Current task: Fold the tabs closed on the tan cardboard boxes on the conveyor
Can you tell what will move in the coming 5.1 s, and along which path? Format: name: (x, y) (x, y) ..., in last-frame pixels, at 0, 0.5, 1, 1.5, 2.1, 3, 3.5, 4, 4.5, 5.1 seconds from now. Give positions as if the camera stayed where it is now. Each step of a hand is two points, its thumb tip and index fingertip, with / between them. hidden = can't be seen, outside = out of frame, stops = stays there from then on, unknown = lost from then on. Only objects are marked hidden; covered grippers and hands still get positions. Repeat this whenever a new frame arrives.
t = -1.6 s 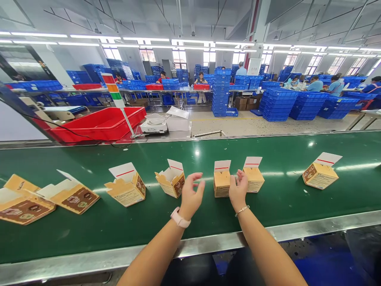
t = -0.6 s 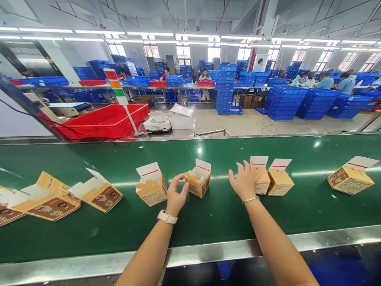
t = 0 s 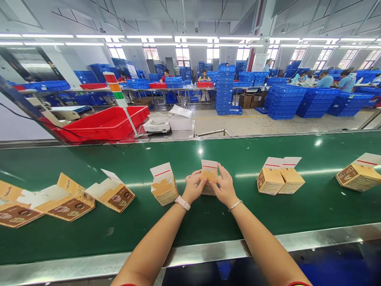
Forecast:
tan cardboard box: (208, 179) (222, 178) (231, 180) (243, 178) (309, 181) stops
tan cardboard box: (164, 188) (164, 188) (164, 188) (164, 188) (218, 179) (231, 181) (259, 179) stops
tan cardboard box: (117, 195) (117, 195) (117, 195) (117, 195) (117, 195) (117, 195) (117, 195) (208, 188) (216, 188) (301, 180)
tan cardboard box: (68, 203) (68, 203) (68, 203) (68, 203) (68, 203) (68, 203) (68, 203) (68, 203) (68, 203) (193, 192)
left hand: (206, 177)/(208, 182) (214, 175)/(216, 178) (224, 172)/(219, 170) (237, 172)/(234, 169) (210, 187)/(203, 175) (226, 179)/(225, 172) (193, 196)/(178, 188) (201, 191)/(203, 186) (212, 184)/(209, 178) (172, 187)/(161, 179)
right hand: (209, 181)/(209, 173) (221, 175)/(214, 180) (228, 173)/(230, 171) (241, 169)/(242, 167) (214, 187)/(217, 171) (228, 177)/(230, 172) (208, 197)/(214, 182) (205, 192)/(202, 184) (213, 183)/(218, 179) (190, 211)/(194, 189)

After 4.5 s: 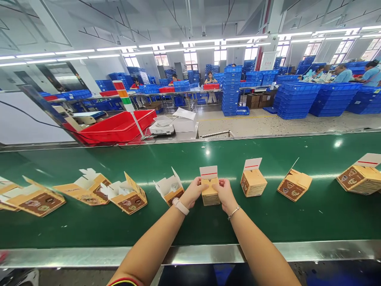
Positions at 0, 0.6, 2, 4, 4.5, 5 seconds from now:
tan cardboard box: (210, 189) (297, 184) stops
tan cardboard box: (171, 191) (181, 193) (214, 191) (257, 187) stops
tan cardboard box: (130, 198) (130, 198) (130, 198) (213, 193) (222, 189) (222, 189)
tan cardboard box: (89, 191) (89, 191) (89, 191) (89, 191) (89, 191) (190, 186)
left hand: (209, 185)/(207, 179) (167, 187)/(157, 179) (212, 186)/(212, 177) (212, 188)/(210, 182) (162, 185)/(148, 180) (189, 190)/(188, 177)
right hand: (212, 185)/(217, 181) (185, 211)/(188, 190) (213, 187)/(218, 181) unknown

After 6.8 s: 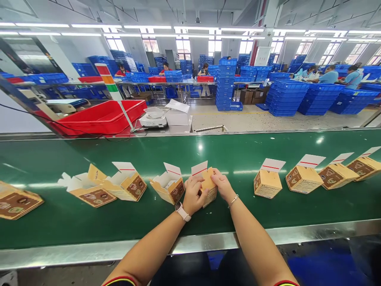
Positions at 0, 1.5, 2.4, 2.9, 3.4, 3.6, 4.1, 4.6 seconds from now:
tan cardboard box: (205, 187) (271, 177) stops
tan cardboard box: (170, 188) (205, 182) (222, 184) (307, 182) stops
tan cardboard box: (130, 185) (130, 185) (130, 185) (130, 185) (203, 180) (208, 179) (218, 180) (226, 183)
left hand: (206, 188)/(203, 188) (198, 182)/(196, 173) (225, 178)/(220, 174) (190, 194)/(175, 183) (201, 179)/(205, 180) (205, 175)/(202, 176) (221, 174)/(215, 171) (208, 194)/(208, 188)
right hand: (210, 175)/(207, 179) (226, 182)/(235, 168) (223, 178)/(232, 175) (208, 196)/(214, 183) (206, 176)/(206, 183) (210, 173)/(215, 180) (220, 174)/(227, 174) (238, 172)/(233, 172)

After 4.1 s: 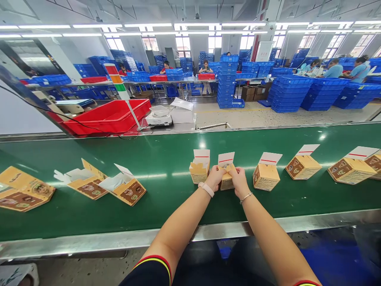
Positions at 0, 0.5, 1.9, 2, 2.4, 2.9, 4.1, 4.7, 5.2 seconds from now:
tan cardboard box: (227, 175) (236, 177) (269, 184) (273, 182) (295, 176) (315, 177) outside stops
tan cardboard box: (200, 169) (200, 169) (200, 169) (200, 169) (200, 169) (200, 169) (283, 182) (299, 184) (308, 179)
left hand: (229, 169)/(223, 167) (218, 188)/(218, 182) (260, 193)/(264, 178) (260, 191)/(265, 180) (271, 194)/(274, 183) (284, 195)/(286, 186) (275, 186)/(268, 166) (289, 182)/(281, 174) (293, 174)/(285, 168)
right hand: (228, 170)/(234, 169) (246, 167)/(241, 167) (254, 173)/(260, 177) (259, 171)/(262, 175) (283, 180)/(281, 178) (298, 191)/(300, 191) (277, 187)/(285, 175) unknown

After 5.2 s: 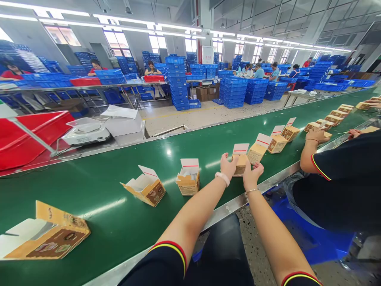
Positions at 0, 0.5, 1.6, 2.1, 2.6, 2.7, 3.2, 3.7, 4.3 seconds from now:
tan cardboard box: (240, 161) (254, 154) stops
tan cardboard box: (189, 180) (199, 173) (215, 167) (221, 165) stops
tan cardboard box: (148, 189) (148, 189) (148, 189) (183, 169) (192, 169) (193, 170) (218, 154) stops
tan cardboard box: (54, 234) (54, 234) (54, 234) (54, 234) (54, 234) (54, 234) (54, 234) (160, 188) (174, 179)
left hand: (238, 159)/(232, 155) (193, 180)/(193, 168) (217, 161)/(211, 159) (186, 169)/(181, 164) (199, 163)/(191, 161) (203, 163)/(195, 161) (209, 168)/(202, 162) (160, 183)/(159, 174) (178, 172)/(170, 165)
right hand: (246, 163)/(253, 163) (201, 182)/(202, 169) (218, 161)/(223, 159) (194, 181)/(199, 164) (203, 164)/(206, 166) (205, 165)/(210, 163) (216, 163)/(226, 159) (173, 200)/(171, 182) (185, 171)/(188, 171)

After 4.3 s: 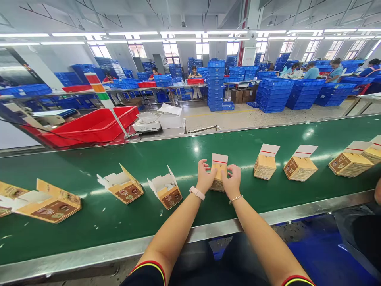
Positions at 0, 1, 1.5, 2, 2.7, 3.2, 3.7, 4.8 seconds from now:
tan cardboard box: (218, 175) (272, 165) stops
tan cardboard box: (168, 193) (193, 186) (201, 180) (212, 178) (226, 178) (260, 170) stops
tan cardboard box: (125, 188) (125, 188) (125, 188) (125, 188) (125, 188) (125, 188) (204, 176) (221, 172)
tan cardboard box: (51, 205) (51, 205) (51, 205) (51, 205) (51, 205) (51, 205) (51, 205) (169, 183)
left hand: (215, 169)/(208, 161) (179, 182)/(179, 176) (199, 177)/(186, 170) (209, 176)/(204, 170) (224, 176)/(217, 170) (201, 176)/(187, 170) (201, 173)/(193, 166) (162, 181)/(162, 178)
right hand: (221, 170)/(223, 171) (193, 208)/(195, 185) (205, 182)/(203, 184) (211, 174)/(213, 166) (229, 174)/(235, 167) (222, 189)/(233, 175) (207, 174)/(210, 174) (171, 199)/(170, 179)

